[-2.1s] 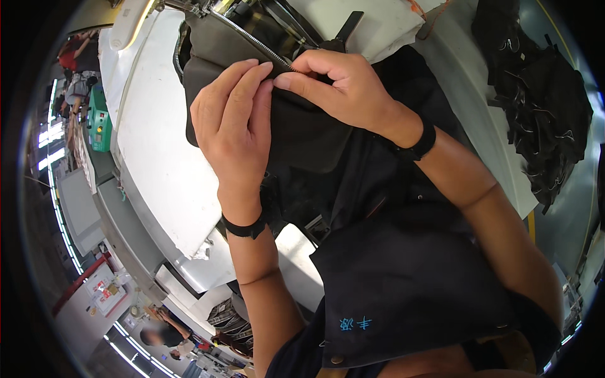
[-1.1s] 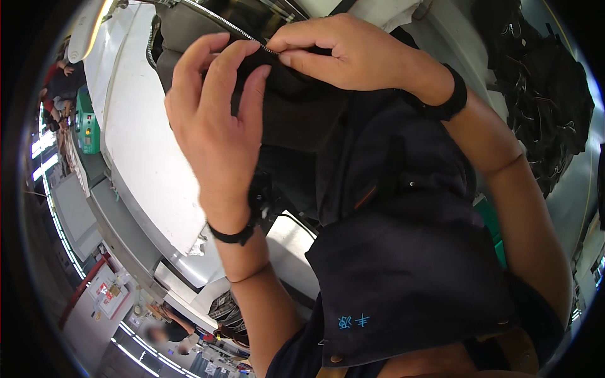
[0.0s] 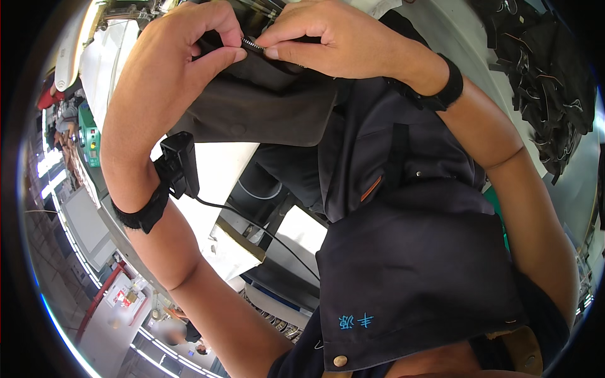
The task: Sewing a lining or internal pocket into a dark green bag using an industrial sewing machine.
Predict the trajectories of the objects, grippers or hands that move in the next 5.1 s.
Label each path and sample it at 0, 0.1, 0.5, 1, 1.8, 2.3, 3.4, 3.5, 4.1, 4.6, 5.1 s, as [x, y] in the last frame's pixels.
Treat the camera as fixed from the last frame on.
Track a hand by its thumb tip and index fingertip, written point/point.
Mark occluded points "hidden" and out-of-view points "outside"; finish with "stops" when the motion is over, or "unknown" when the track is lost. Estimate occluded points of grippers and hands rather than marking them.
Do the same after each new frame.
dark green zippered bag: [260, 94] [259, 94] [259, 95] [242, 99] [223, 88] [219, 89] [222, 94] [218, 93] [211, 103] [206, 100] [197, 94]
left hand: [236, 50]/[227, 40] [234, 51]/[226, 42] [237, 51]/[227, 41] [240, 52]/[234, 32] [183, 60]/[156, 48] [170, 54]/[166, 58] [167, 56]/[173, 52] [167, 56]/[172, 51] [163, 58]/[172, 52] [169, 46]/[170, 44] [158, 36]/[160, 35]
right hand: [276, 54]/[260, 53] [275, 56]/[264, 55] [276, 56]/[262, 47] [265, 61]/[268, 57] [240, 71]/[272, 73] [241, 70]/[266, 79] [245, 73]/[272, 72] [244, 73]/[271, 71] [242, 74]/[268, 77] [226, 58]/[258, 66] [198, 40]/[226, 52]

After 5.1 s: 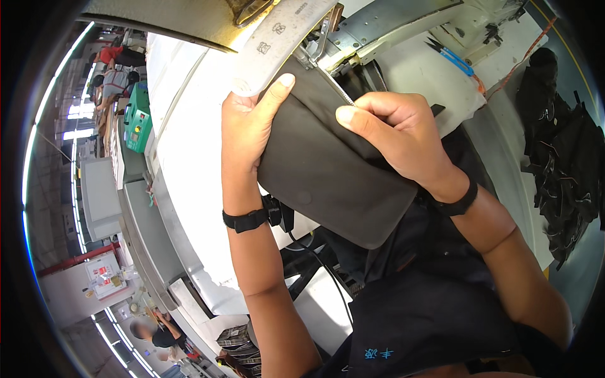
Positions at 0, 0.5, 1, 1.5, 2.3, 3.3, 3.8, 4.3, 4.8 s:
dark green zippered bag: [317, 156] [306, 139] [299, 129] [323, 126] [310, 125] [318, 118] [314, 120] [319, 117] [310, 108]
left hand: [287, 77]/[281, 73] [273, 64]/[266, 62] [272, 84]/[250, 64] [351, 148]/[319, 96] [356, 145]/[307, 82] [339, 174]/[339, 158] [342, 175]/[336, 160] [349, 168]/[343, 151] [363, 179]/[346, 139]
right hand: [346, 114]/[361, 135] [329, 91]/[344, 114] [316, 77]/[339, 93] [333, 99]/[328, 109] [326, 75]/[325, 94] [366, 170]/[368, 148] [365, 157]/[366, 150] [357, 164]/[374, 149] [364, 164]/[380, 158]

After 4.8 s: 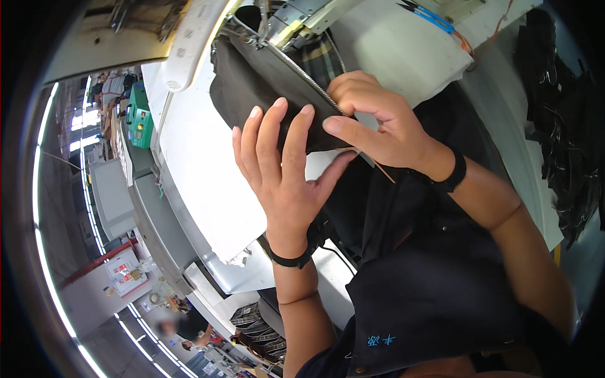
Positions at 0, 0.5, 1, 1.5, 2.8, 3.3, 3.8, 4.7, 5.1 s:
dark green zippered bag: [269, 85] [269, 77] [269, 79] [260, 71] [271, 77] [253, 65] [254, 66] [282, 61] [275, 51]
left hand: [338, 148]/[305, 110] [320, 154]/[290, 93] [340, 158]/[312, 108] [326, 139]/[302, 93] [302, 94]/[270, 67] [294, 89]/[280, 77] [287, 88]/[280, 79] [282, 75]/[274, 59] [292, 76]/[277, 56]
right hand: [327, 132]/[348, 125] [330, 124]/[358, 139] [329, 131]/[359, 144] [319, 111]/[348, 126] [276, 52]/[303, 81] [308, 66]/[299, 64] [311, 63]/[310, 60] [301, 44]/[306, 45] [297, 31]/[293, 23]

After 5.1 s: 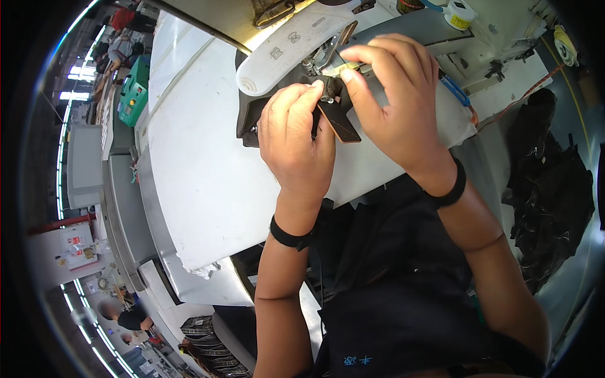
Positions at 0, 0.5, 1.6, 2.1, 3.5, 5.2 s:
dark green zippered bag: [321, 80] [304, 80] [305, 77] [321, 87] [326, 87] [315, 84]
left hand: [323, 108]/[321, 86] [325, 104]/[317, 88] [325, 103]/[324, 86] [327, 100]/[317, 81] [330, 99]/[320, 80] [300, 77]/[293, 68]
right hand: [351, 71]/[351, 62] [366, 73]/[361, 61] [345, 68]/[369, 72] [344, 64]/[369, 69] [343, 61]/[363, 71] [339, 103]/[343, 91]

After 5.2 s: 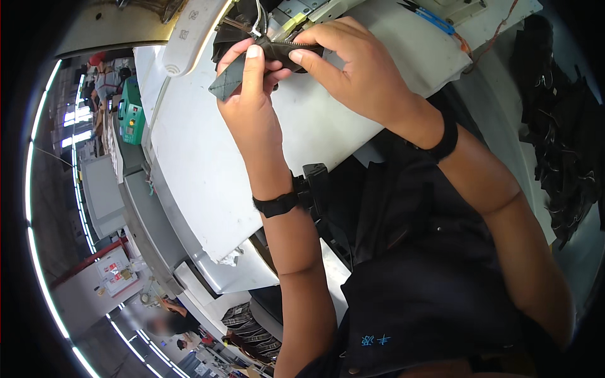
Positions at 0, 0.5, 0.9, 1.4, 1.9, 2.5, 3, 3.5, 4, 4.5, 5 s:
dark green zippered bag: [272, 49] [275, 52] [279, 52] [277, 50] [279, 53] [285, 51] [284, 51] [289, 50] [277, 48] [280, 13] outside
left hand: [255, 47]/[251, 41] [256, 51]/[254, 44] [254, 52]/[257, 47] [252, 48]/[257, 43] [261, 49]/[254, 41] [251, 46]/[251, 39] [255, 47]/[253, 39] [254, 44]/[250, 37] [251, 79]/[263, 70] [233, 36]/[248, 23] [242, 29]/[251, 15]
right hand: [300, 59]/[302, 47] [290, 49]/[305, 46] [293, 47]/[308, 47] [289, 38]/[308, 37] [289, 26]/[309, 21] [281, 25]/[298, 20] [280, 26]/[293, 10] [280, 21]/[295, 11] [286, 22]/[294, 11] [323, 8]/outside [329, 13]/outside

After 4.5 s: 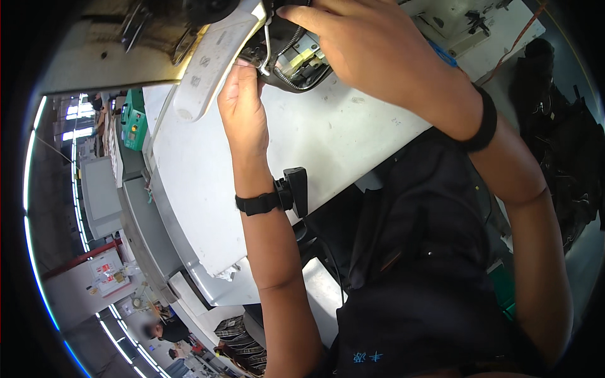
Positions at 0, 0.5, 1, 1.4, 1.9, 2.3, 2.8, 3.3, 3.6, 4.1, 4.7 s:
dark green zippered bag: [288, 43] [303, 28] [292, 33] [288, 36] [290, 34] [292, 33] [291, 35] [290, 36] [289, 77] [290, 69] [286, 73]
left hand: [241, 62]/[255, 48] [249, 54]/[259, 39] [279, 78]/[264, 47] [279, 76]/[269, 48] [283, 75]/[269, 47] [282, 75]/[270, 49] [284, 75]/[269, 53] [282, 76]/[268, 49] [281, 75]/[270, 47] [281, 73]/[269, 46] [278, 71]/[268, 47]
right hand: [331, 41]/[304, 9] [336, 47]/[322, 22] [298, 90]/[305, 84] [294, 93]/[302, 97] [296, 91]/[305, 91] [299, 91]/[306, 95] [297, 90]/[306, 96] [287, 85]/[311, 95] [284, 59]/[319, 76] [307, 90]/[307, 88] [304, 90]/[307, 93]

